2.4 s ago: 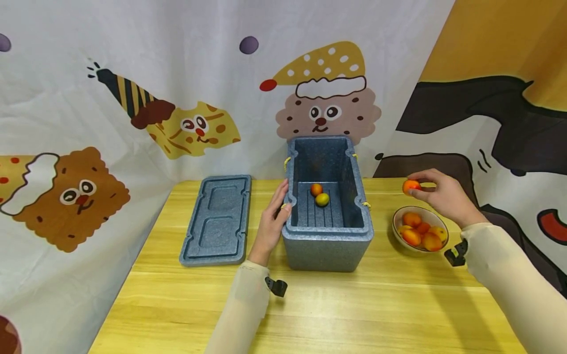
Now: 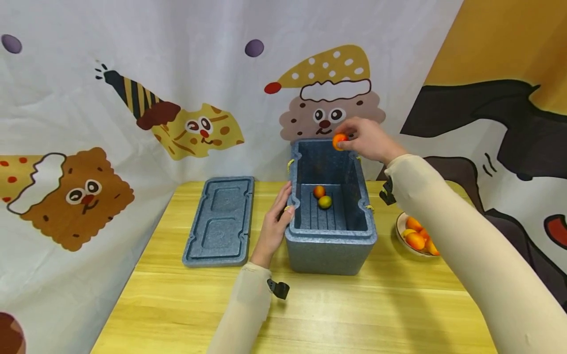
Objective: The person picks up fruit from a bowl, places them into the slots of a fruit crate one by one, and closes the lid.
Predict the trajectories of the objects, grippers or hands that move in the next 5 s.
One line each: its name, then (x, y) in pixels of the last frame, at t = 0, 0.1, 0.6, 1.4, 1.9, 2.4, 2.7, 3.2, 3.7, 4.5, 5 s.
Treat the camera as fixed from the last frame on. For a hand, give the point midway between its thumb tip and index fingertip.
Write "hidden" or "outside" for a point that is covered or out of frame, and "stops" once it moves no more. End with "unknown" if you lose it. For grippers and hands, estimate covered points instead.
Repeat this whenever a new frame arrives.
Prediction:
small round orange fruit: (340, 142) (337, 144) (326, 152) (321, 154) (340, 221) stops
right hand: (339, 139) (336, 141) (325, 150) (319, 151) (320, 146) (323, 147) (326, 146) (336, 142) (354, 142) (402, 169) (417, 192)

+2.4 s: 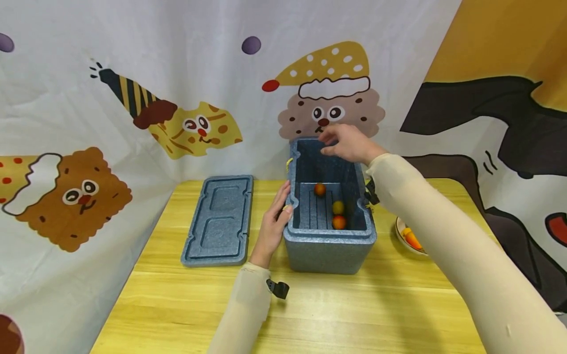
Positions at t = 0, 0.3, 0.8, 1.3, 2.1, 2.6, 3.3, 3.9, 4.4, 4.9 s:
right hand: (322, 145) (325, 145) (335, 141) (353, 140) (401, 167) (417, 190) (418, 215) (415, 222) stops

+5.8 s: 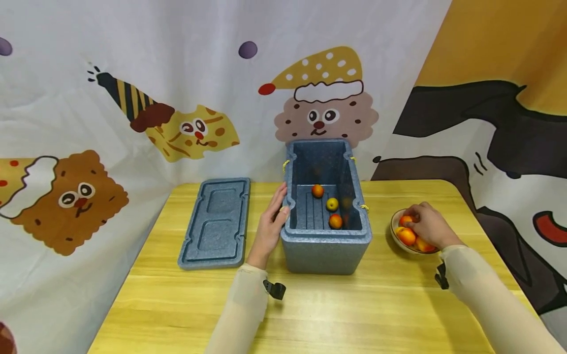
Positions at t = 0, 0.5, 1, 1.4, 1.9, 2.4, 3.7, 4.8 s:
small red-orange fruit: (406, 221) (405, 221) (407, 221) (414, 218) (417, 201) (412, 177) (363, 138) (333, 139)
right hand: (407, 221) (407, 221) (406, 221) (414, 217) (418, 199) (414, 173) (362, 135) (332, 135)

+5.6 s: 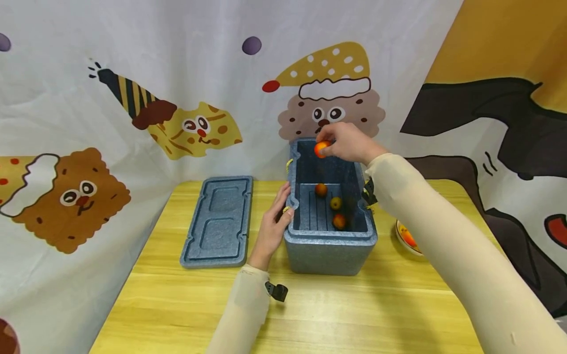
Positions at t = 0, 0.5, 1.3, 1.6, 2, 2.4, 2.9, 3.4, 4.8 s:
small red-orange fruit: (322, 149) (316, 154) (319, 200) stops
right hand: (321, 147) (314, 152) (313, 150) (315, 150) (320, 144) (340, 133) (364, 138) (385, 151) (413, 230)

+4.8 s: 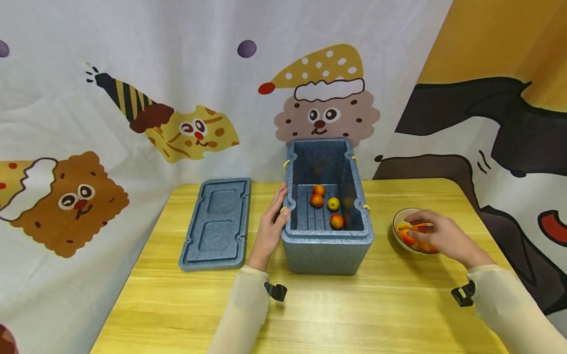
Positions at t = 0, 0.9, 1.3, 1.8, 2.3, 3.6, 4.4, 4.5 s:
small oval red-orange fruit: (408, 237) (405, 234) (405, 234) (405, 233) (405, 233) (400, 188) (365, 139) (359, 138)
right hand: (408, 228) (406, 236) (406, 236) (405, 236) (404, 236) (403, 189) (368, 139) (361, 136)

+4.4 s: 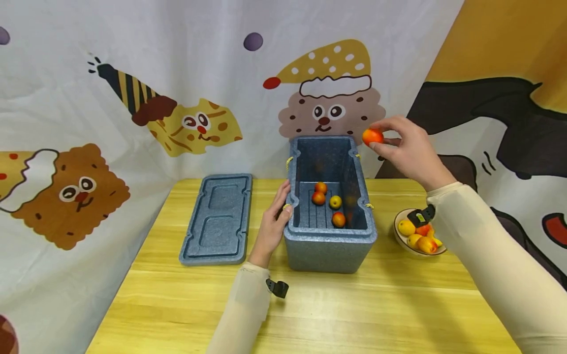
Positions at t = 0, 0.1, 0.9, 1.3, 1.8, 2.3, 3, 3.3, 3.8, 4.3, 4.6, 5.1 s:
small oval red-orange fruit: (373, 138) (366, 136) (343, 132) (326, 133) (319, 138) (313, 145) (312, 147) (312, 146) (318, 185) stops
right hand: (374, 137) (367, 134) (340, 132) (325, 134) (318, 137) (312, 143) (311, 146) (311, 146) (310, 147) (310, 146) (313, 146) (338, 133)

